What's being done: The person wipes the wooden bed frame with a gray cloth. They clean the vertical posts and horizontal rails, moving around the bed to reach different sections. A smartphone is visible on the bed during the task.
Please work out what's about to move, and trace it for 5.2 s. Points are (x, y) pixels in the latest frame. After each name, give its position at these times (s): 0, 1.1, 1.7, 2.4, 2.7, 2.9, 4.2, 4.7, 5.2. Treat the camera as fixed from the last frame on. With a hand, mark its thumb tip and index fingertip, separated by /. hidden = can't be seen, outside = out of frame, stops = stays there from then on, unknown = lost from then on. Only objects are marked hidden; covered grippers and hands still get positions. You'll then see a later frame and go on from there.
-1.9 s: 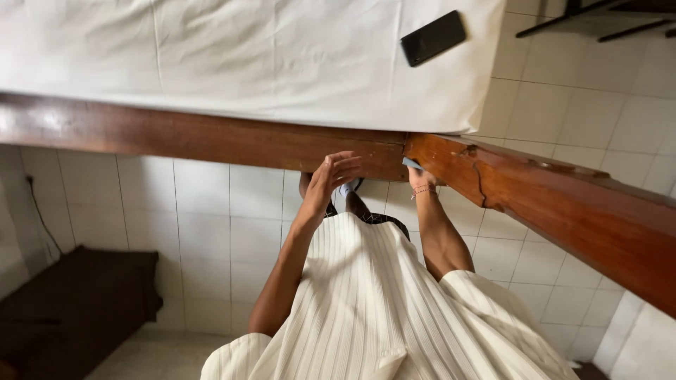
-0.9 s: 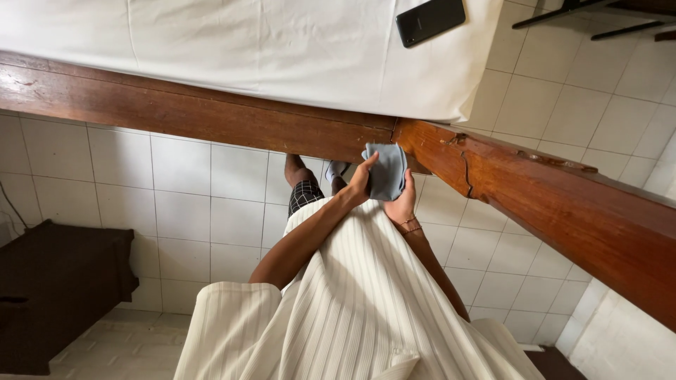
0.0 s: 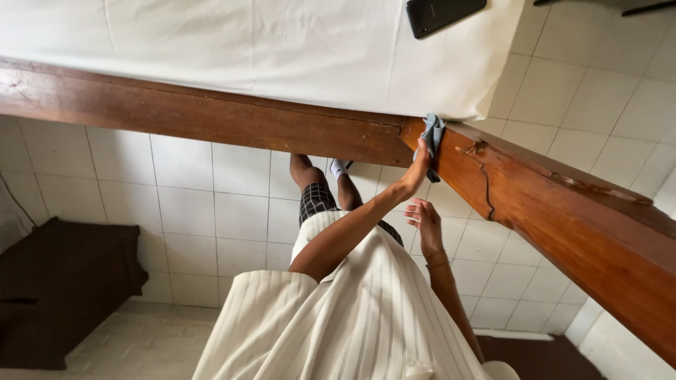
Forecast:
gray cloth: (433, 142) (443, 155) (623, 256) (634, 263) (639, 229) (625, 194) outside outside outside
left hand: (432, 128)/(432, 128) (452, 161)/(448, 138) (557, 355)/(652, 270) (588, 325)/outside (597, 271)/(661, 222) (564, 220)/(550, 218) outside/(664, 317) outside (615, 323)/outside
right hand: (420, 203)/(413, 201) (407, 218)/(408, 213) (401, 210)/(401, 205) (407, 183)/(407, 181) (417, 191)/(416, 189) (452, 202)/(450, 195) outside outside outside

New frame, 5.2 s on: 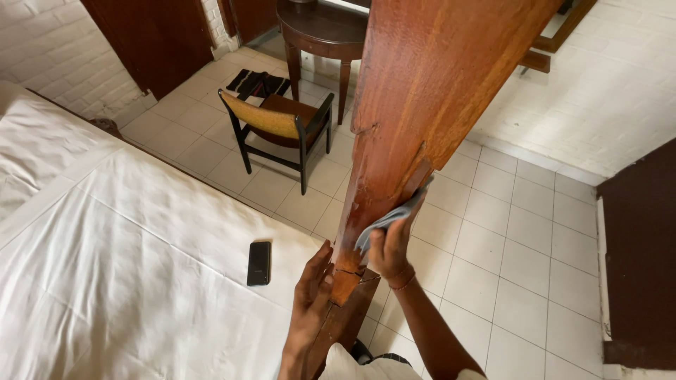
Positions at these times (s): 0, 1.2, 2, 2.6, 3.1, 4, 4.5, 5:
gray cloth: (391, 217) (461, 155) (465, 80) (389, 209) (340, 271) (336, 307) (341, 316) (308, 263)
left hand: (330, 276)/(328, 247) (347, 275)/(346, 243) (345, 279)/(347, 248) (322, 284)/(325, 259) (304, 288)/(342, 268) (327, 299)/(339, 294) (321, 334)/(329, 316) (316, 276)/(316, 263)
right hand: (380, 229)/(410, 210) (478, 187)/(484, 116) (367, 133)/(394, 49) (351, 234)/(342, 205) (341, 298)/(324, 282) (351, 296)/(358, 261) (363, 305)/(369, 306) (387, 275)/(385, 268)

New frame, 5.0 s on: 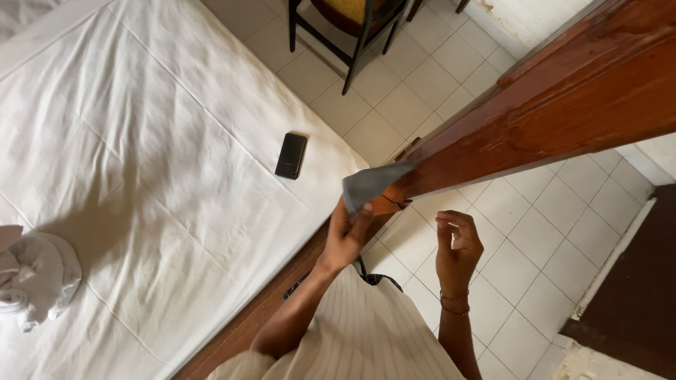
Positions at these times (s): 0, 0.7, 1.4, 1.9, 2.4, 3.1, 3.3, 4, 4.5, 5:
gray cloth: (370, 185) (383, 173) (369, 169) (359, 189) (338, 250) (322, 311) (343, 290) (342, 238) (348, 238) (295, 286)
left hand: (374, 202)/(379, 188) (404, 214)/(396, 180) (357, 163)/(358, 173) (362, 186)/(363, 200) (315, 235)/(329, 230) (297, 346)/(294, 339) (298, 367)/(294, 363) (298, 312)/(270, 322) (310, 301)/(271, 326) (296, 303)/(263, 329)
right hand: (441, 220)/(441, 212) (445, 228)/(443, 227) (442, 237)/(439, 235) (431, 227)/(429, 225) (352, 261)/(344, 245) (319, 305)/(309, 298) (337, 288)/(336, 275) (343, 250)/(337, 241) (334, 241)/(334, 231) (295, 303)/(282, 296)

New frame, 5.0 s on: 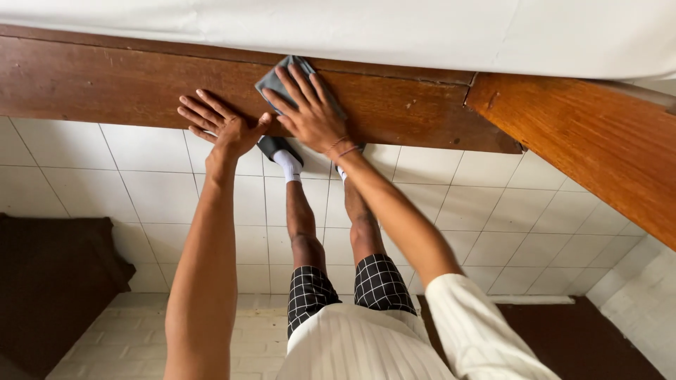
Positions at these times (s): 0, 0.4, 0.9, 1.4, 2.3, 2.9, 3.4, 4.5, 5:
gray cloth: (298, 93) (422, 94) (331, 91) (402, 113) (428, 122) (454, 121) (370, 90) (229, 65) (331, 112)
left hand: (275, 111)/(195, 94) (279, 122)/(191, 90) (266, 101)/(196, 87) (268, 100)/(193, 84) (277, 102)/(195, 86) (273, 99)/(196, 86) (273, 106)/(193, 92) (237, 99)/(193, 92) (236, 100)/(193, 91)
right hand: (275, 115)/(265, 85) (403, 83)/(410, 59) (306, 101)/(307, 73) (386, 131)/(384, 114) (415, 140)/(417, 120) (431, 129)/(443, 110) (346, 112)/(339, 84) (223, 95)/(200, 74) (337, 153)/(321, 136)

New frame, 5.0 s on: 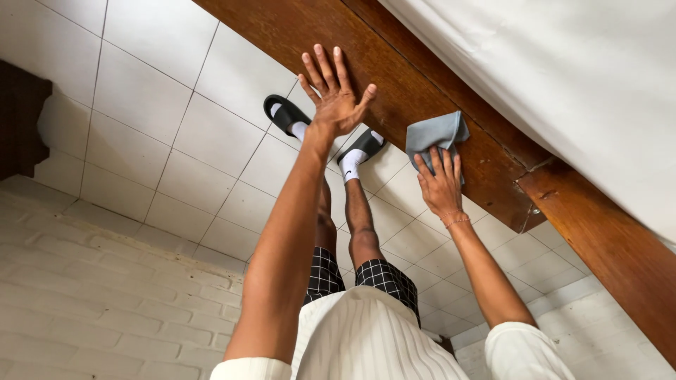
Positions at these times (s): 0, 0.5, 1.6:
gray cloth: (436, 138) outside (400, 101)
left hand: (378, 85)/(335, 47) (375, 91)/(333, 54) (392, 149)/(387, 142)
right hand: (417, 173)/(415, 152) (318, 24)/outside (413, 164)/(409, 142)

